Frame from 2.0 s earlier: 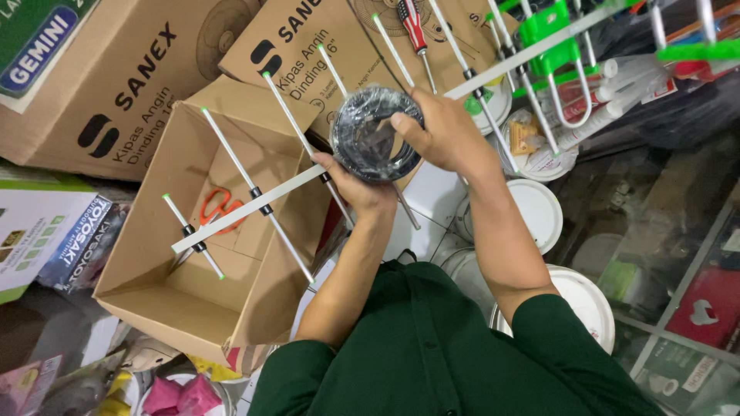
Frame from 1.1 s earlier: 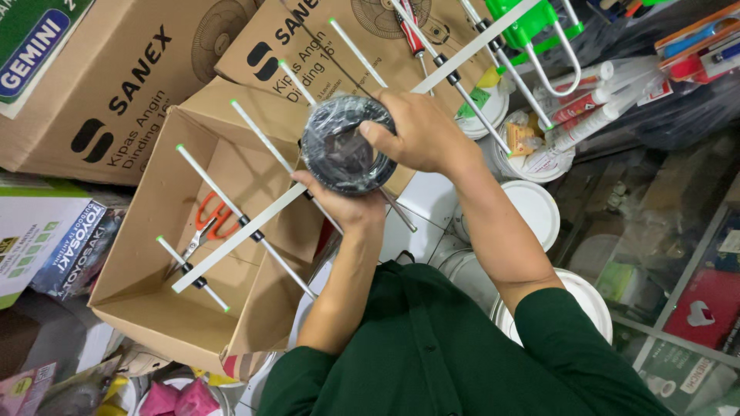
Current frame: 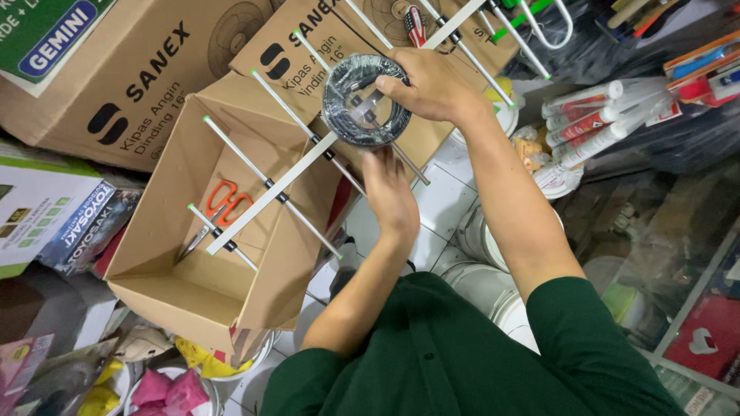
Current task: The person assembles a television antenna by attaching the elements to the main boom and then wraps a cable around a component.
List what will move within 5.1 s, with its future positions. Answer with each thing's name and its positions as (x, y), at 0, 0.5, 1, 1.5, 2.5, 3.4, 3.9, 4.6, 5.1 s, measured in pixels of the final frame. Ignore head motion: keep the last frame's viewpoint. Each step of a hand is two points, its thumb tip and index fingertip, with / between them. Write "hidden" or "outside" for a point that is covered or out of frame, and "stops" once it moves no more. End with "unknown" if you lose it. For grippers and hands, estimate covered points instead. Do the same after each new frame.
silver TV antenna with green fittings: (391, 83) (371, 83) (372, 72) (357, 77) (356, 74) (353, 64) (368, 53) (361, 51) (357, 49)
plastic-wrapped black cable coil: (367, 101) (351, 103) (350, 91) (338, 100) (334, 115) (353, 73) (351, 70) (347, 75) (343, 72)
black cable tie: hidden hidden hidden hidden hidden (410, 32) (393, 40) (384, 48) (429, 51)
left hand: (364, 157)/(373, 137) (332, 164)/(308, 134) (326, 128)/(317, 122) (313, 137)/(306, 137) (309, 144)/(303, 132) (301, 143)/(296, 135) (317, 105)/(318, 100) (320, 69)/(324, 73) (313, 75)/(323, 61)
right hand: (381, 85)/(392, 72) (368, 91)/(374, 63) (360, 77)/(380, 57) (352, 84)/(365, 63) (348, 110)/(363, 73) (386, 65)/(388, 41) (375, 54)/(385, 47) (392, 47)/(392, 46) (459, 24)/(452, 29)

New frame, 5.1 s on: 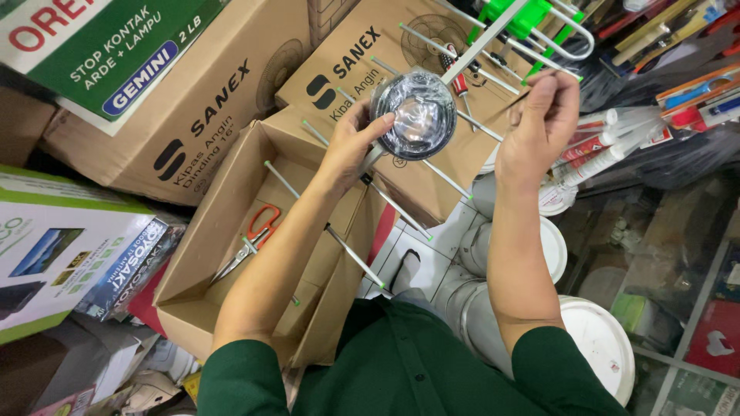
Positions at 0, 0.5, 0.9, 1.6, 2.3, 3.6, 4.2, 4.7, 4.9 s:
plastic-wrapped black cable coil: (414, 114) (415, 116) (413, 116) (414, 116) (414, 121) (425, 107) stops
black cable tie: (516, 101) (526, 102) (532, 111) (553, 140) hidden (529, 132) (570, 147) (525, 241) (508, 227)
left hand: (389, 117)/(390, 103) (390, 121)/(389, 95) (389, 120)/(388, 97) (388, 120)/(387, 97) (386, 115)/(391, 95) (405, 142)/(397, 100) stops
right hand: (552, 79)/(541, 82) (532, 99)/(520, 97) (518, 101)/(510, 98) (501, 137)/(503, 129) (521, 117)/(511, 110) (565, 117)/(531, 114) (489, 135)/(472, 134) (458, 155)/(453, 150) (434, 158)/(435, 152)

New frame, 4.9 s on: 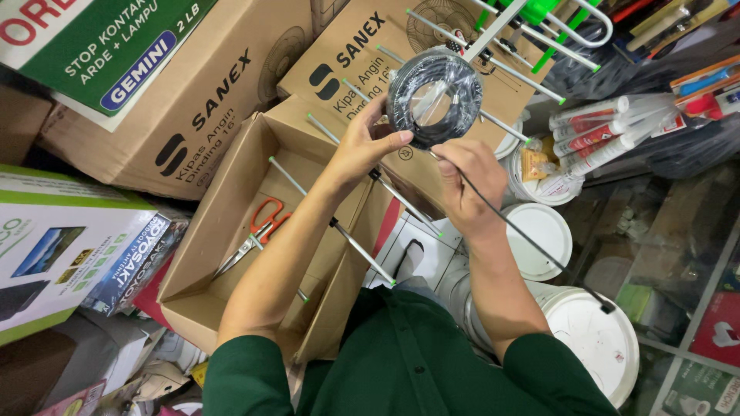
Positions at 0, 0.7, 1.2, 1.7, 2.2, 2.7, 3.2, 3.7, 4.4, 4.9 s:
black cable tie: (516, 228) (503, 192) (479, 194) (466, 130) (431, 127) (418, 182) (413, 178) (413, 172) (430, 142) (430, 138)
left hand: (411, 137)/(405, 95) (407, 141)/(401, 94) (409, 141)/(402, 95) (408, 134)/(399, 93) (412, 134)/(404, 94) (405, 125)/(402, 93) (408, 119)/(405, 94) (405, 122)/(400, 93) (408, 122)/(399, 86) (405, 125)/(392, 83)
right hand: (439, 155)/(440, 148) (439, 139)/(440, 133) (426, 138)/(426, 128) (415, 122)/(425, 117) (417, 125)/(423, 121) (408, 141)/(410, 129) (408, 142)/(410, 123) (409, 140)/(411, 121) (418, 126)/(420, 117) (415, 126)/(417, 118)

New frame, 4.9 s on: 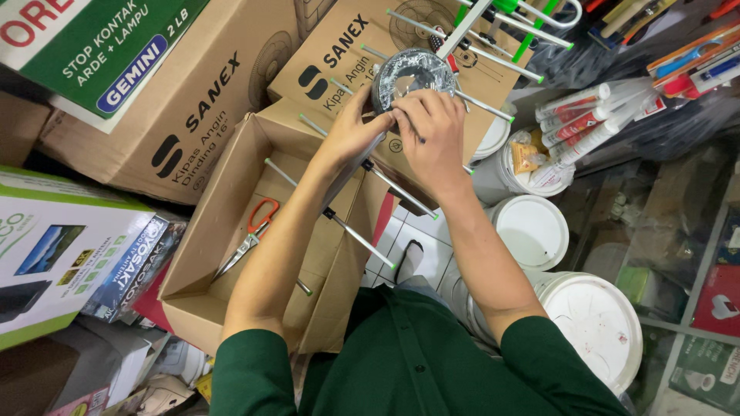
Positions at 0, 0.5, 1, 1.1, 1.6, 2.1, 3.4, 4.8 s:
silver TV antenna with green fittings: (424, 74) (422, 76) (424, 77) (425, 78) (423, 76) (423, 78) (425, 66) (412, 63)
plastic-wrapped black cable coil: (414, 90) (412, 92) (413, 94) (414, 94) (411, 93) (406, 96) (407, 84) (393, 77)
black cable tie: (412, 124) (409, 120) (413, 99) (417, 98) (410, 111) (425, 105) hidden hidden
left hand: (389, 118)/(374, 81) (387, 92)/(371, 72) (398, 100)/(372, 71) (397, 106)/(372, 74) (389, 110)/(370, 76) (385, 104)/(373, 75) (379, 95)/(366, 52) (387, 120)/(403, 90)
right hand: (396, 114)/(397, 106) (393, 111)/(399, 107) (416, 121)/(408, 97) (418, 125)/(409, 100) (398, 112)/(398, 108) (426, 117)/(422, 94) (369, 128)/(364, 120) (371, 154)/(362, 149)

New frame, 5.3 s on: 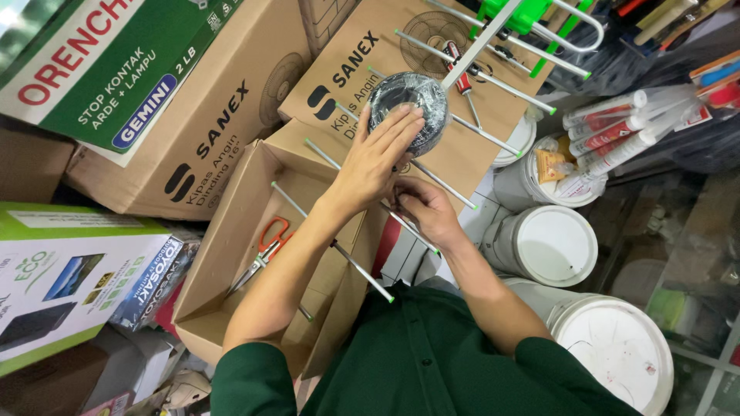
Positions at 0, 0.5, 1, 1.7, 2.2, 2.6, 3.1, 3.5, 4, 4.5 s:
black cable tie: (397, 199) (408, 171) (410, 169) (417, 164) (413, 158) (412, 161) (415, 162) (418, 161) (420, 165) (424, 167)
left hand: (405, 158)/(420, 122) (397, 161)/(423, 118) (400, 163)/(419, 111) (408, 164)/(409, 153) (410, 151)/(406, 149) (410, 156)/(407, 154) (414, 159)/(409, 157) (416, 161)/(413, 154) (416, 167)/(415, 160) (423, 177)/(420, 161)
right hand: (402, 197)/(391, 184) (409, 172)/(406, 163) (403, 169)/(409, 159) (413, 166)/(414, 157) (420, 172)/(427, 155) (416, 168)/(417, 164) (417, 170)/(423, 162) (421, 172)/(427, 158) (423, 169)/(427, 164) (427, 164)/(434, 164)

